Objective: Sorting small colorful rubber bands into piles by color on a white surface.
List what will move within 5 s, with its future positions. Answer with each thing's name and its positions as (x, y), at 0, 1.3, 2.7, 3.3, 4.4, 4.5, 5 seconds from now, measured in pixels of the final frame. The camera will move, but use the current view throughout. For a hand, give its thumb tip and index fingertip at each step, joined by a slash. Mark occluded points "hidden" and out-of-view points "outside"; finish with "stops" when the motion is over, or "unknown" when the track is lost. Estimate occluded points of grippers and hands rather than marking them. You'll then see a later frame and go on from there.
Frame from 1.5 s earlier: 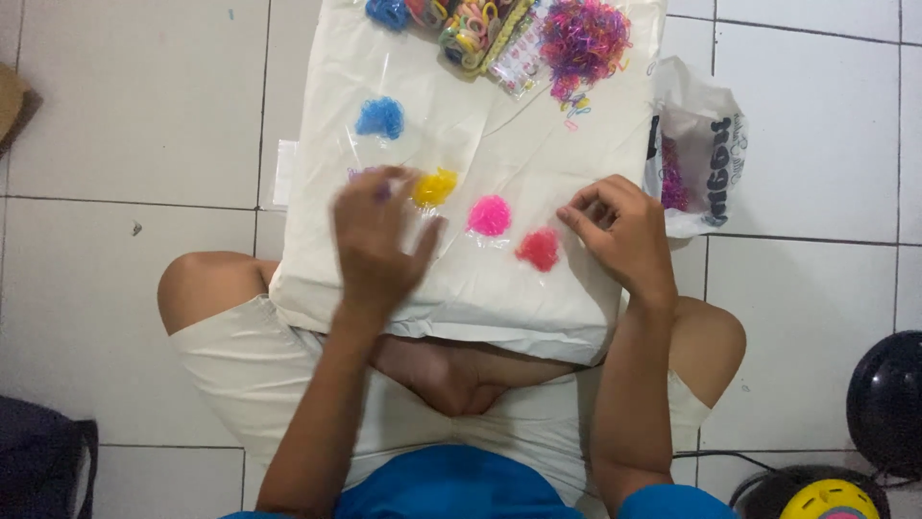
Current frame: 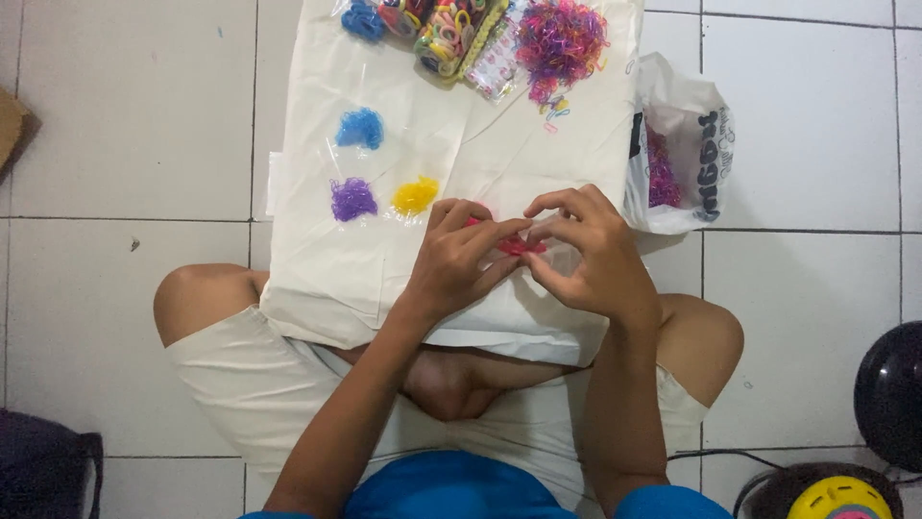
small clear bag of red rubber bands: (521, 245) (509, 238) (505, 235) (507, 235) (505, 227) (502, 225) (498, 222)
left hand: (524, 254)/(524, 222) (524, 255)/(519, 218) (501, 240)/(497, 207) (501, 241)/(499, 208) (502, 236)/(495, 198) (501, 235)/(493, 195) (507, 232)/(490, 191)
right hand: (522, 254)/(525, 242) (531, 261)/(532, 248) (551, 110)/(544, 91) (536, 98)/(535, 89) (540, 84)/(537, 88) (541, 85)/(539, 88) (544, 170)/(540, 172)

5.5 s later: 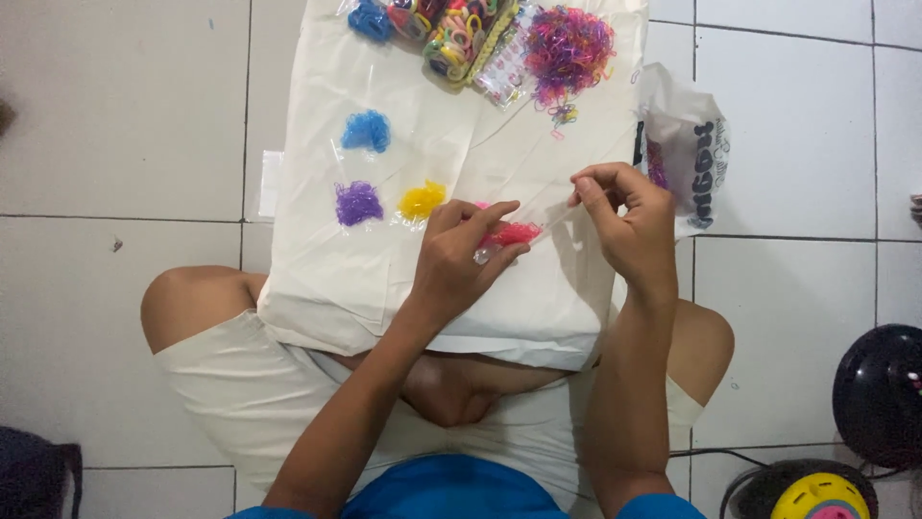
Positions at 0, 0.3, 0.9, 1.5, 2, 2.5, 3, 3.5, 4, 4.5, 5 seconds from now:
small clear bag of red rubber bands: (514, 232) (518, 240) (523, 252) (510, 238) (503, 241) (506, 236) (542, 121) (537, 123) (525, 122) (529, 128) (532, 161)
left hand: (525, 242)/(515, 203) (522, 251)/(517, 214) (528, 262)/(528, 230) (518, 247)/(510, 212) (519, 249)/(509, 216) (522, 247)/(512, 211) (550, 134)/(548, 92) (541, 140)/(535, 86) (531, 138)/(526, 84) (534, 150)/(531, 94) (537, 138)/(499, 108)
right hand: (579, 182)/(570, 186) (567, 217)/(564, 214) (540, 264)/(540, 249) (577, 155)/(593, 132) (559, 120)/(565, 113) (567, 122)/(566, 117) (577, 116)/(580, 112) (603, 98)/(605, 90) (608, 96)/(610, 85) (625, 90)/(630, 90) (564, 105)/(564, 100)

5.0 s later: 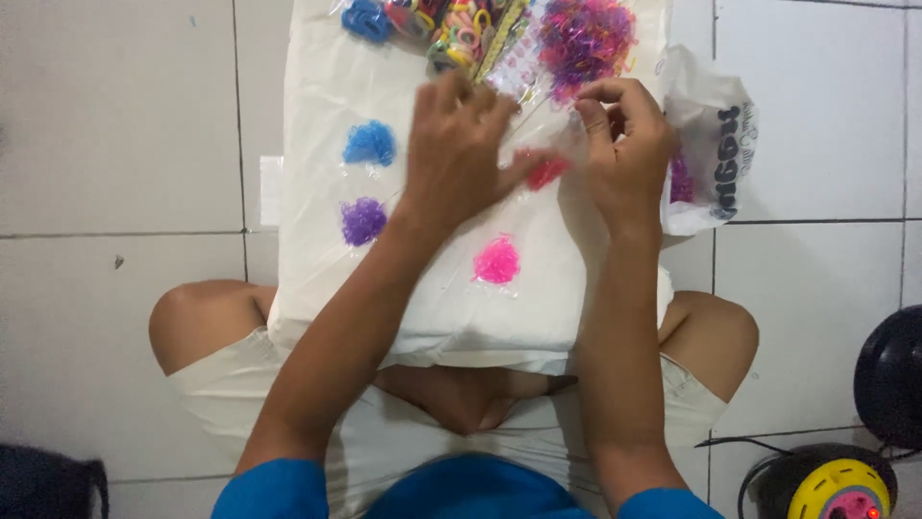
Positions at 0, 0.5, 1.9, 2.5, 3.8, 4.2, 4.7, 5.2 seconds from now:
small clear bag of red rubber bands: (545, 169) (534, 162) (571, 240) stops
small clear bag of purple rubber bands: (363, 221) (347, 215) (462, 228) (324, 199) (329, 190) stops
small clear bag of pink rubber bands: (497, 261) (497, 261) (497, 261) (497, 261) (503, 228) (512, 233) (525, 241) (528, 243)
left hand: (550, 140)/(507, 106) (378, 217)/(332, 188) (494, 239)/(463, 191) (354, 191)/(293, 154) (533, 230)/(514, 191) (532, 234)/(520, 193) (537, 237)/(530, 202) (539, 243)/(531, 207)
right hand: (580, 102)/(580, 98) (547, 124)/(541, 124) (611, 135)/(589, 129) (581, 140)/(582, 135) (585, 135)/(584, 140) (575, 207)/(576, 214) (560, 230)/(563, 232) (555, 233)/(556, 237)

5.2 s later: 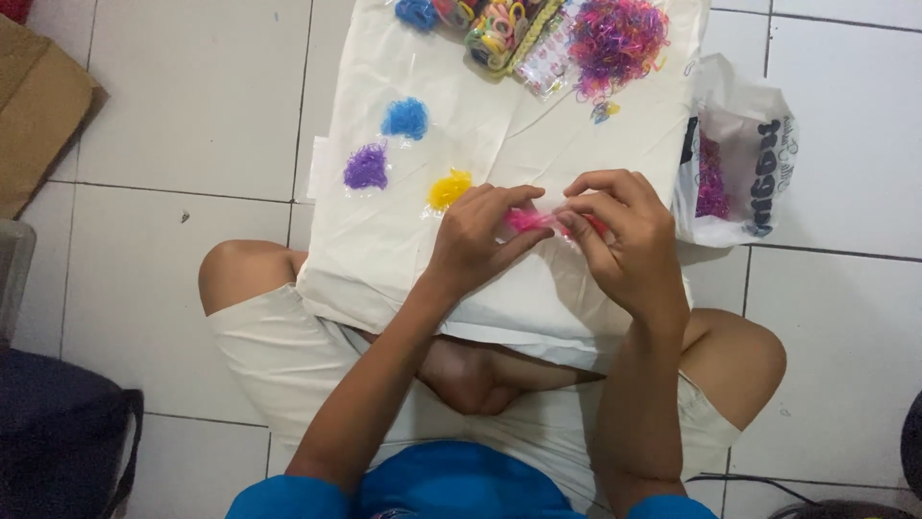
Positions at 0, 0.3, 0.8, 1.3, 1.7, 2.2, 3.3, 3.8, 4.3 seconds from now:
small clear bag of pink rubber bands: (530, 219) (532, 213) (530, 214) (493, 182) (498, 194) stops
left hand: (546, 226)/(539, 189) (540, 227)/(533, 194) (537, 229)/(532, 196) (521, 207)/(491, 165) (523, 219)/(491, 157) (520, 215)/(488, 159) (520, 213)/(489, 157) (517, 217)/(489, 158) (518, 220)/(490, 159)
right hand: (556, 209)/(558, 215) (574, 200)/(570, 203) (566, 206)/(571, 213) (647, 162)/(652, 140) (605, 129)/(592, 105) (589, 124)/(583, 117) (594, 138)/(593, 133) (584, 118)/(584, 104) (591, 121)/(585, 113)

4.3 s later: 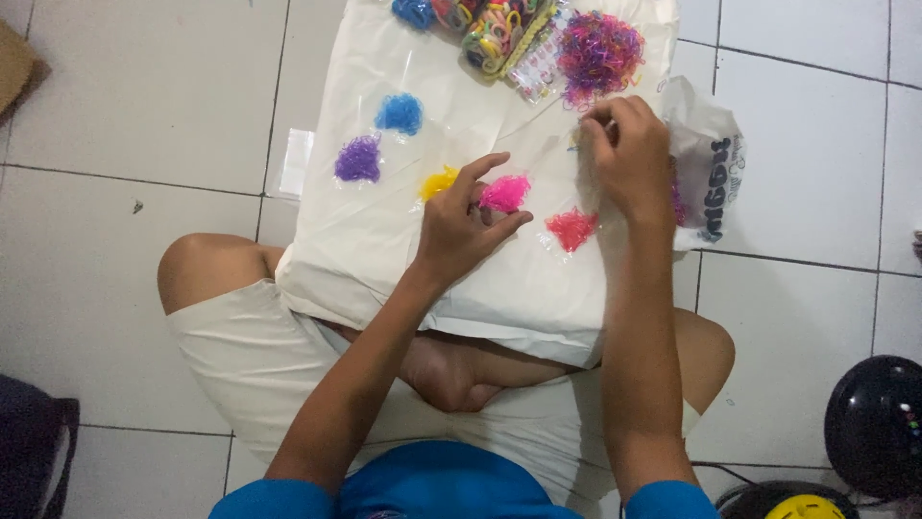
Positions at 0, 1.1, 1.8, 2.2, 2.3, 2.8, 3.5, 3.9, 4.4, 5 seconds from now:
small clear bag of blue rubber bands: (399, 114) (399, 114) (385, 91) (400, 83) (461, 145) (425, 145) (541, 236) (548, 235) (554, 238) (468, 167)
left hand: (524, 218)/(503, 157) (525, 207)/(481, 169) (409, 101)/(389, 73) (439, 101)/(400, 62) (480, 150)/(454, 122) (448, 156)/(422, 109) (551, 241)/(554, 203) (554, 243)/(555, 200) (556, 244)/(560, 200) (486, 176)/(459, 127)
right hand: (591, 129)/(587, 121) (581, 162)/(580, 166) (588, 186)/(588, 183) (589, 187)/(586, 185) (590, 181)/(584, 185) (591, 174)/(582, 180) (585, 181)/(580, 189) (612, 187)/(609, 192) (605, 223)/(600, 224) (613, 175)/(605, 149)

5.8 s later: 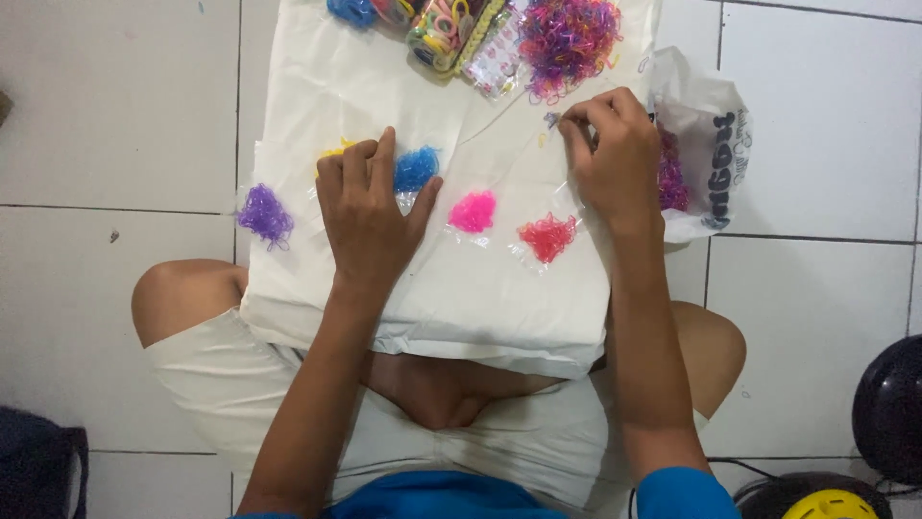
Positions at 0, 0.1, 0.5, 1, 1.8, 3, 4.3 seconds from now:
small clear bag of yellow rubber bands: (333, 151) (333, 151) (333, 151) (333, 151) (333, 151) (348, 164) (358, 152)
pinch of loose yellow rubber bands: (543, 138) (543, 138) (552, 134) (548, 137) hidden (333, 120) hidden
left hand: (435, 177)/(392, 131) (435, 174)/(392, 130) (435, 167)/(390, 126) (429, 165)/(388, 125) (324, 156)/(245, 134) (371, 175)/(341, 148) (269, 226)/(257, 217)
right hand: (567, 125)/(568, 116) (570, 124)/(571, 121) (568, 132)/(565, 136) (550, 140)/(560, 131) (514, 124)/(518, 124) (354, 111)/(367, 123) (386, 118)/(390, 115)

